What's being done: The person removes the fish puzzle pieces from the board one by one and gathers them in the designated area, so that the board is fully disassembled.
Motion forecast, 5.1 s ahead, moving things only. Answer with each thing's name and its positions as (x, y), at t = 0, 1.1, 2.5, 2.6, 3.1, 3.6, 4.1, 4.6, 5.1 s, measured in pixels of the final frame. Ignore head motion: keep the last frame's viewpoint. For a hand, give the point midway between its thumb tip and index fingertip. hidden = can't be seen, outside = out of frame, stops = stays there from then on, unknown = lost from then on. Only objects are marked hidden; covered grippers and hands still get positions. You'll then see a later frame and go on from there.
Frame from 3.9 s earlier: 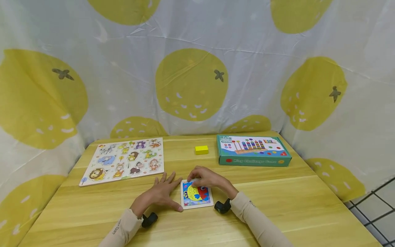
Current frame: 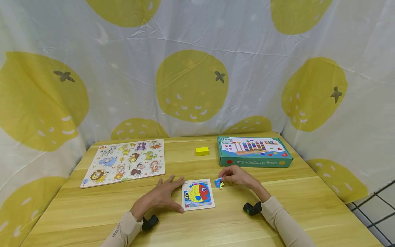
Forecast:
right hand: (216, 180) (204, 178) (189, 187) (189, 187) (189, 185) (192, 184) stops

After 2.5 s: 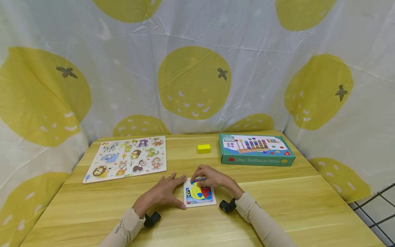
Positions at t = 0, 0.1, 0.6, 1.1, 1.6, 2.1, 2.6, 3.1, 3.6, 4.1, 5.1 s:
yellow and blue edge puzzle piece: (197, 183) (197, 183) (197, 183) (198, 182) (197, 183) (197, 183) (196, 182) (201, 177) (217, 175) (229, 179) (231, 181)
right hand: (191, 185) (191, 185) (191, 182) (194, 181) (193, 182) (193, 182) (194, 181) (200, 176) (217, 174) (228, 177) (230, 180)

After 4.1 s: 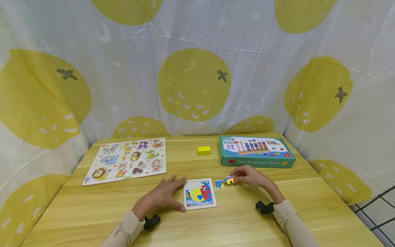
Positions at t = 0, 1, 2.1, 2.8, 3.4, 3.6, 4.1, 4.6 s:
right hand: (228, 179) (231, 181) (229, 179) (205, 180) (202, 187) stops

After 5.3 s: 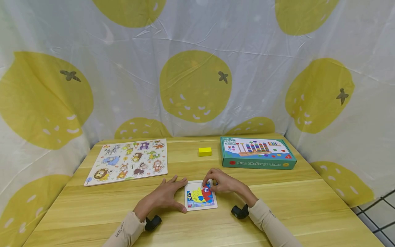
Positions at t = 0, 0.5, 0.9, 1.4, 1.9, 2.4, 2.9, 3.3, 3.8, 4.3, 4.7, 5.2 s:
red and blue fish-eye corner puzzle piece: (207, 187) (207, 186) (207, 186) (207, 186) (208, 182) (222, 177) (236, 178) (242, 181) stops
right hand: (203, 189) (202, 186) (202, 187) (202, 186) (204, 182) (218, 178) (233, 179) (240, 181) (241, 183) (241, 183) (241, 183) (234, 177)

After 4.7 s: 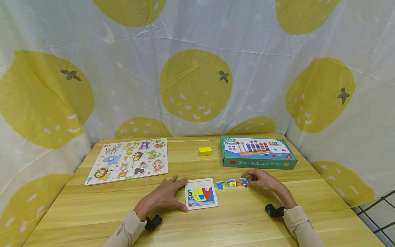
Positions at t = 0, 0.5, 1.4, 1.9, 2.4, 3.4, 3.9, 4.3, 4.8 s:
yellow fish-tail puzzle piece: (192, 194) (192, 194) (192, 194) (192, 194) (192, 194) (193, 194) (193, 194) (192, 192) (209, 183)
right hand: (241, 183) (234, 176) (194, 190) (194, 192) (194, 192) (193, 192) (192, 193) (191, 191) (209, 183)

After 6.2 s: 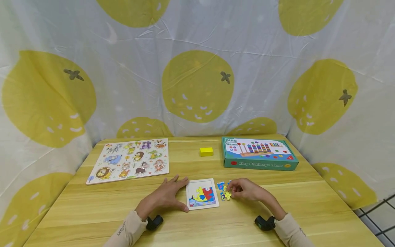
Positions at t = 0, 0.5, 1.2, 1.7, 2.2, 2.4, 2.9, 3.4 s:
right hand: (226, 195) (226, 196) (226, 195) (218, 190) (200, 189) stops

